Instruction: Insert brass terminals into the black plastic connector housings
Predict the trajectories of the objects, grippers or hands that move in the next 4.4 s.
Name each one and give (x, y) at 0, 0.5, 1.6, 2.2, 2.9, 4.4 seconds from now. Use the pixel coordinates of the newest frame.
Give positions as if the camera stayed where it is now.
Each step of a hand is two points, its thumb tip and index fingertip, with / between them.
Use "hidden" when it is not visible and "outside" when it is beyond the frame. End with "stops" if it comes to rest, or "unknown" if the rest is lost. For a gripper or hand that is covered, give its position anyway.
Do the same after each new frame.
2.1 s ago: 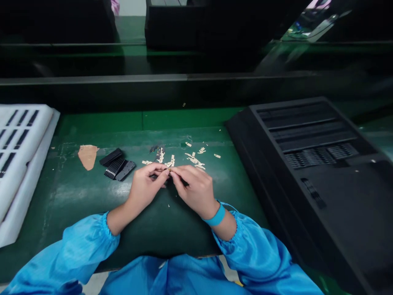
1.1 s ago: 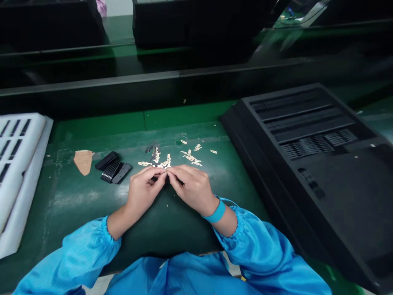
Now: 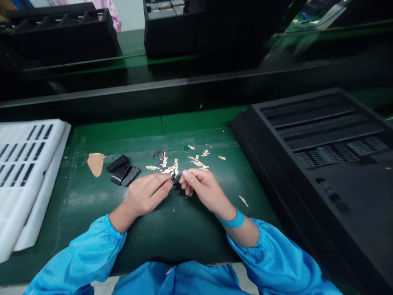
left hand: (165, 188)/(174, 186) (170, 190)/(178, 185) (176, 186)/(172, 182) (176, 188)/(174, 178) stops
right hand: (181, 173)/(180, 183) (176, 178)/(181, 188) (177, 180)/(180, 183) stops

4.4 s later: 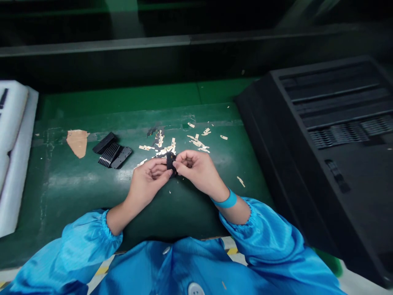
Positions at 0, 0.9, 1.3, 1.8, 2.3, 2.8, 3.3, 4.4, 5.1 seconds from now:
left hand: (174, 172)/(170, 164) (173, 171)/(170, 161) (173, 171)/(171, 161) (173, 172)/(171, 162) (173, 174)/(170, 163) (171, 171)/(165, 162) (168, 170)/(170, 161) (167, 170)/(168, 161) (166, 173)/(173, 163)
right hand: (174, 165)/(176, 166) (171, 163)/(175, 166) (172, 163)/(176, 166) (172, 164)/(176, 166) (173, 166)/(176, 167) (169, 166)/(173, 165) (172, 166)/(167, 169) (173, 170)/(166, 169) (176, 168)/(171, 170)

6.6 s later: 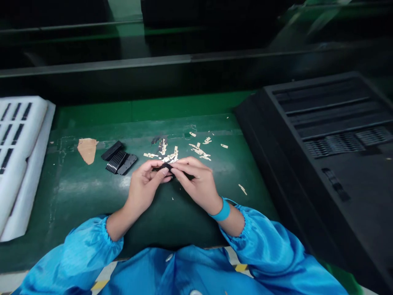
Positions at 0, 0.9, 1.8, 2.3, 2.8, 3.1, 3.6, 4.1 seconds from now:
left hand: (169, 170)/(164, 165) (170, 172)/(164, 156) (167, 165)/(161, 164) (174, 175)/(176, 173) (174, 178)/(176, 178) (173, 178)/(175, 180) (173, 175)/(176, 172) (172, 177)/(177, 176)
right hand: (175, 169)/(167, 167) (177, 171)/(169, 164) (171, 177)/(174, 178) (174, 168)/(174, 166) (172, 172)/(165, 163) (171, 172)/(165, 163) (176, 171)/(167, 161) (170, 171)/(169, 166)

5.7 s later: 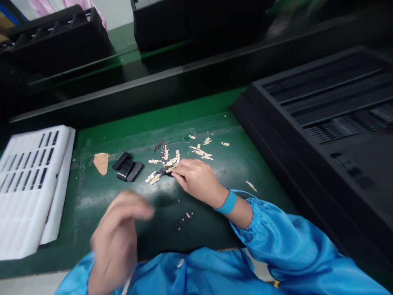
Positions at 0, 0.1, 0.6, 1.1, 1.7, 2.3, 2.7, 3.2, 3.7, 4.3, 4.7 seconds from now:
left hand: (145, 207)/(150, 203) (160, 191)/(164, 188) (163, 173)/(165, 175) (173, 174)/(174, 175) (172, 173)/(173, 172) (168, 175)/(171, 173) (169, 175)/(172, 174) (172, 175)/(173, 175) (174, 176)/(174, 177) (167, 169)/(165, 168) (174, 174)/(170, 176)
right hand: (174, 173)/(176, 176) (176, 170)/(176, 173) (170, 176)/(165, 175) (172, 164)/(174, 168) (171, 166)/(172, 170) (173, 173)/(169, 171) (175, 172)/(171, 174) (175, 173)/(170, 174) (177, 170)/(174, 176) (204, 149)/(196, 144) (173, 172)/(171, 174)

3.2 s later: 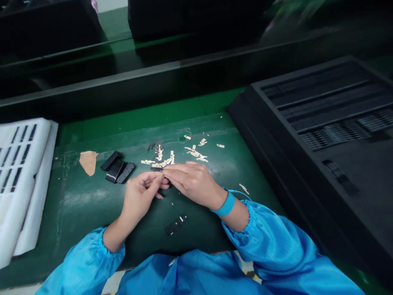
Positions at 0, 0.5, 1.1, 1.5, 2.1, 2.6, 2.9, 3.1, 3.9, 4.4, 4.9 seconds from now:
thin tan backing strip: hidden hidden hidden hidden hidden hidden hidden hidden hidden (180, 159) (232, 153)
left hand: (165, 178)/(166, 178) (168, 179)/(167, 179) (161, 171)/(158, 171) (168, 178)/(164, 179) (166, 178)/(165, 181) (163, 180)/(166, 179) (165, 182)/(168, 181) (165, 180)/(167, 181) (166, 180)/(167, 180) (162, 174)/(161, 175) (157, 190)/(165, 188)
right hand: (169, 176)/(163, 176) (171, 173)/(167, 178) (199, 151)/(191, 146) (166, 175)/(165, 177) (170, 173)/(168, 178) (170, 177)/(165, 179) (173, 177)/(169, 183) (174, 175)/(170, 182) (173, 174)/(169, 182) (191, 157)/(186, 163) (182, 169)/(178, 170)

